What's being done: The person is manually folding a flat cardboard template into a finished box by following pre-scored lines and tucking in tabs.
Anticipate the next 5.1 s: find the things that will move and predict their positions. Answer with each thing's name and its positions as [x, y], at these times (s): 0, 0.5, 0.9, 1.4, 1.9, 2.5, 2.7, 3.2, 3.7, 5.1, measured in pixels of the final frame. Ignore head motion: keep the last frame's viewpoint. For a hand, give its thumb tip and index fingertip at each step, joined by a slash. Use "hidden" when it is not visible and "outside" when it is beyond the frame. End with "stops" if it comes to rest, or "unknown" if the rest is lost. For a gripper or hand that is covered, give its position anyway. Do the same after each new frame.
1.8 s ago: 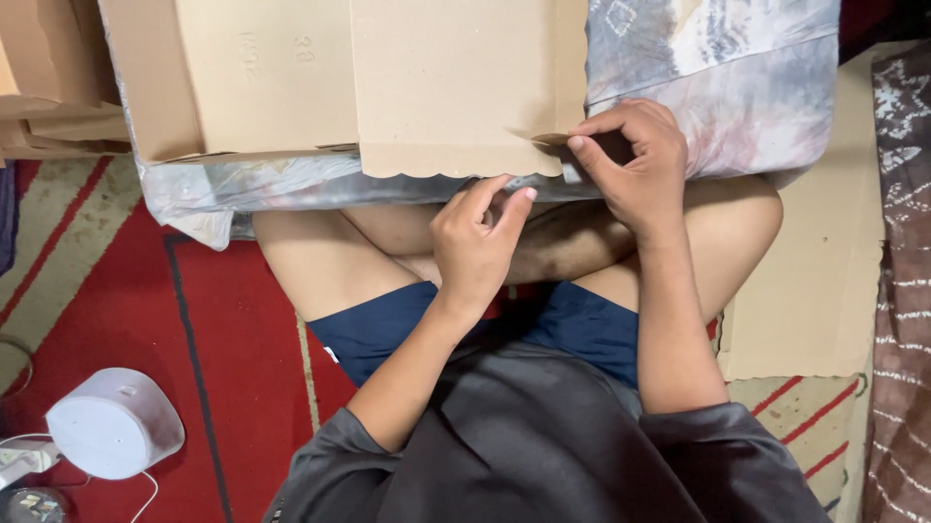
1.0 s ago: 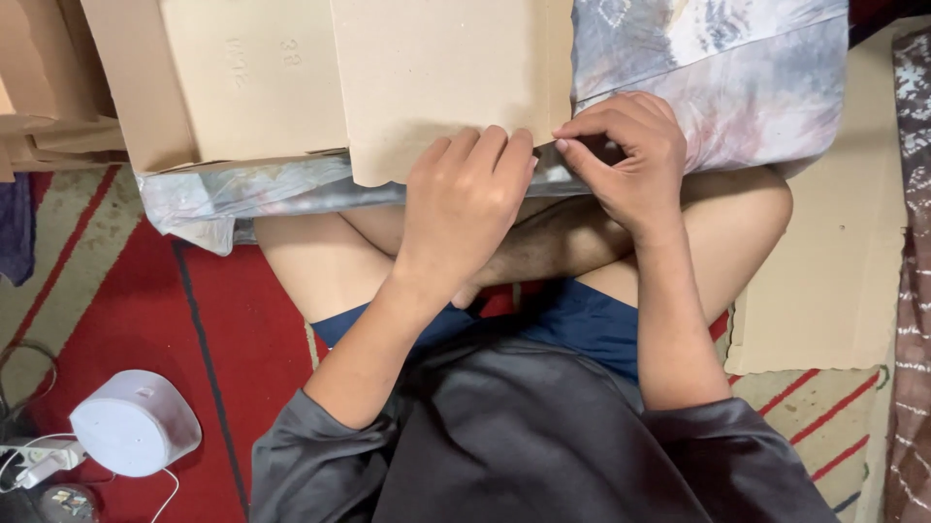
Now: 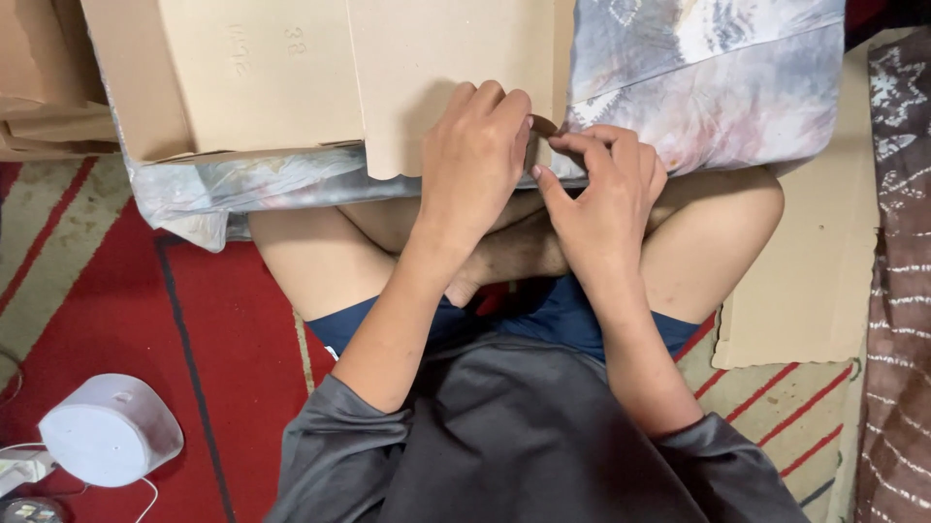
brown cardboard box with hinged lid: [351, 68] [355, 70] [357, 67] [352, 68] [343, 69] [342, 69] [340, 72] [333, 76] [335, 76] [316, 73]
left hand: [518, 121]/[519, 119] [511, 117]/[517, 115] [513, 121]/[519, 122] [515, 127]/[521, 128] [528, 125]/[529, 124] [528, 133]/[532, 134] [528, 137]/[533, 136] [535, 141]/[540, 117] [531, 186]/[513, 177] [523, 150]/[527, 157]
right hand: [538, 174]/[555, 144] [539, 171]/[555, 142] [542, 169]/[553, 136] [547, 165]/[556, 139] [545, 170]/[552, 133] [550, 166]/[550, 132] [551, 163]/[556, 134] [546, 159]/[560, 106] [537, 149]/[558, 122] [549, 128]/[541, 127]

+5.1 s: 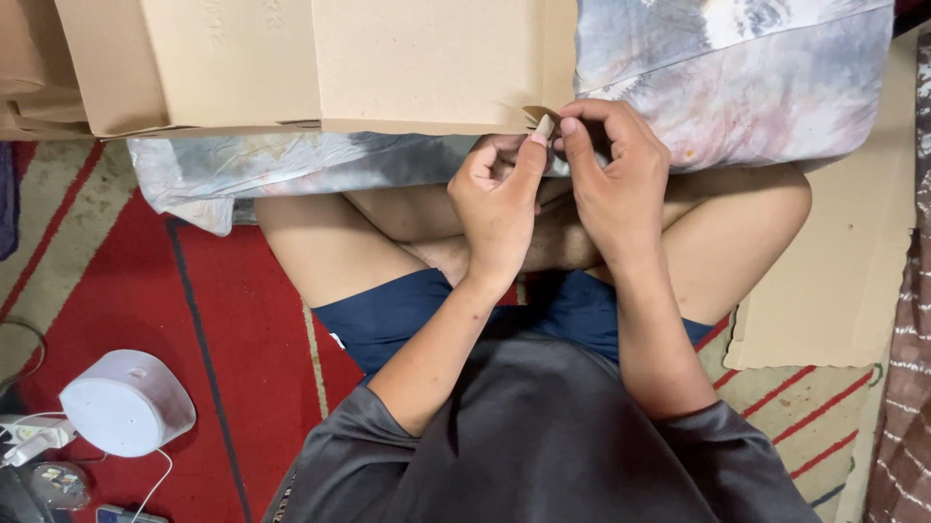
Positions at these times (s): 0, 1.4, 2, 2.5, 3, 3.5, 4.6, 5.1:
left hand: [537, 138]/[541, 146] [533, 147]/[540, 149] [535, 157]/[537, 157] [538, 152]/[539, 155] [488, 173]/[476, 165] [539, 135]/[538, 139] [526, 131]/[532, 138] [531, 130]/[534, 140]
right hand: [566, 115]/[557, 114] [552, 129]/[554, 131] [545, 143]/[550, 139] [551, 141]/[551, 142] [532, 163]/[547, 129] [546, 148]/[546, 128] [546, 142]/[547, 143] [543, 133]/[549, 146]

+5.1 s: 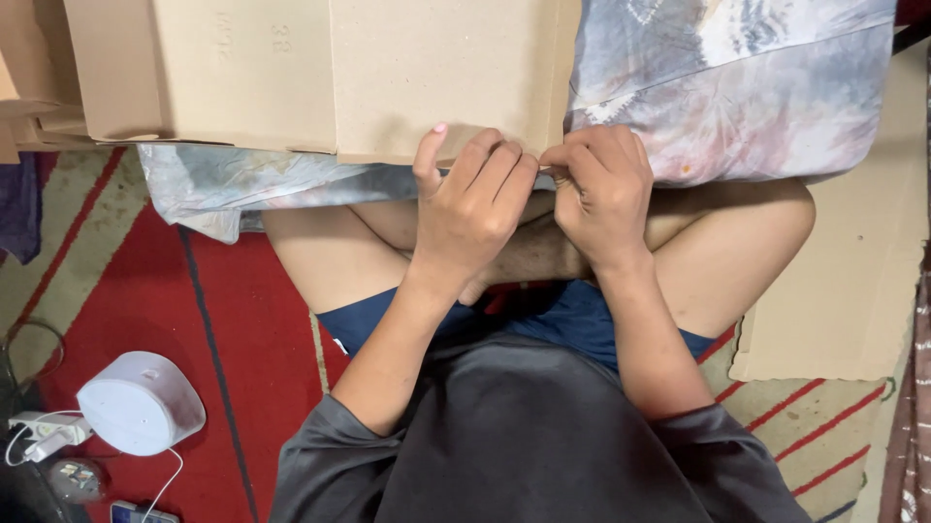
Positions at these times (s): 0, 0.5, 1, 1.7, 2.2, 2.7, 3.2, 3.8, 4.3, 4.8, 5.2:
brown cardboard box with hinged lid: [330, 70] [331, 66] [332, 71] [333, 68] [395, 66] [413, 49] [436, 24] [445, 23] [444, 24] [450, 27] [452, 23]
left hand: [526, 149]/[530, 158] [529, 160]/[535, 166] [524, 166]/[535, 176] [528, 164]/[536, 167] [278, 172]/[223, 109] [226, 150]/[187, 70] [247, 140]/[217, 65] [239, 138]/[219, 68] [238, 129]/[221, 67] [245, 131]/[223, 65] [239, 131]/[229, 66]
right hand: [540, 149]/[546, 162] [554, 145]/[553, 165] [556, 155]/[552, 175] [544, 161]/[549, 170] [642, 146]/[633, 123] [647, 127]/[641, 124] [665, 91]/[652, 100] [661, 115]/[643, 130] [663, 107]/[643, 130] [680, 121]/[670, 131] [712, 69]/outside

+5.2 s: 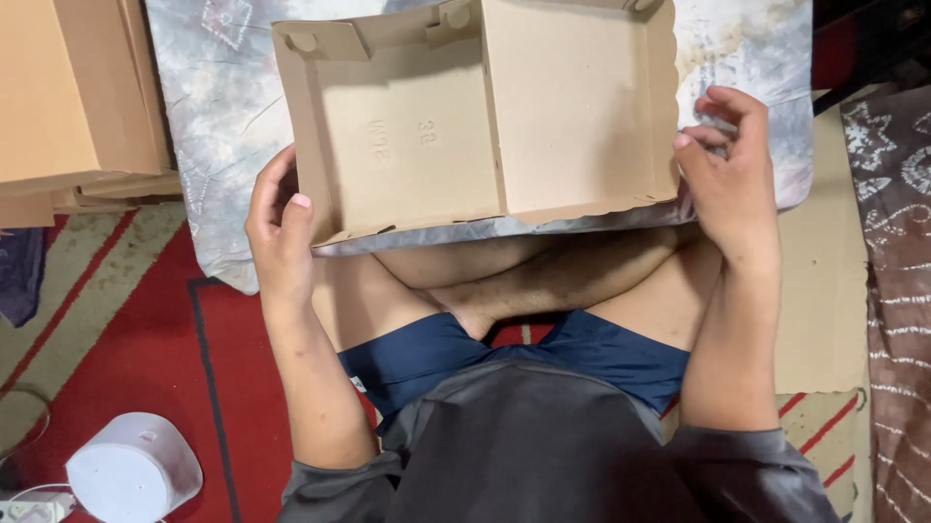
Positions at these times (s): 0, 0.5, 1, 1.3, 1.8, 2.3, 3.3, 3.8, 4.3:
brown cardboard box with hinged lid: [484, 116] [516, 112] [542, 106] [572, 105] [596, 104] [498, 129] [547, 103] [526, 95] [525, 91]
left hand: [308, 200]/[298, 148] [351, 217]/[332, 151] [371, 214]/[347, 153] [400, 216]/[374, 150] [425, 230]/[405, 160] [354, 204]/[395, 153] [418, 184]/[410, 129] [444, 201]/[422, 164] [464, 199]/[422, 151]
right hand: [684, 148]/[715, 91] [731, 158]/[809, 86] [709, 166]/[763, 122] [709, 179]/[758, 131] [679, 200]/[763, 142] [498, 245]/[484, 193] [620, 192]/[670, 115] [604, 191]/[654, 118] [599, 191]/[647, 116]

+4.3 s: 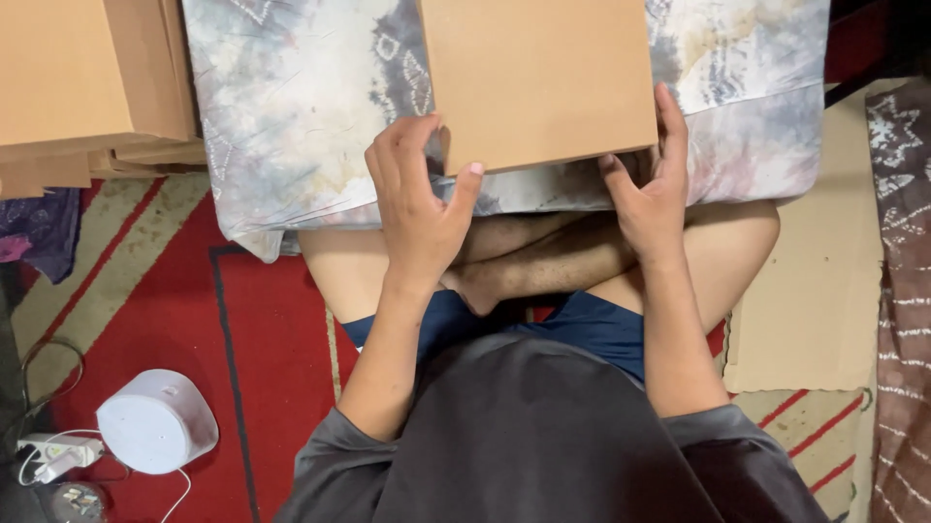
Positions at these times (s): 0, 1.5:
left hand: [476, 167]/[437, 117] [510, 159]/[507, 123]
right hand: [610, 165]/[660, 89] [622, 146]/[624, 157]

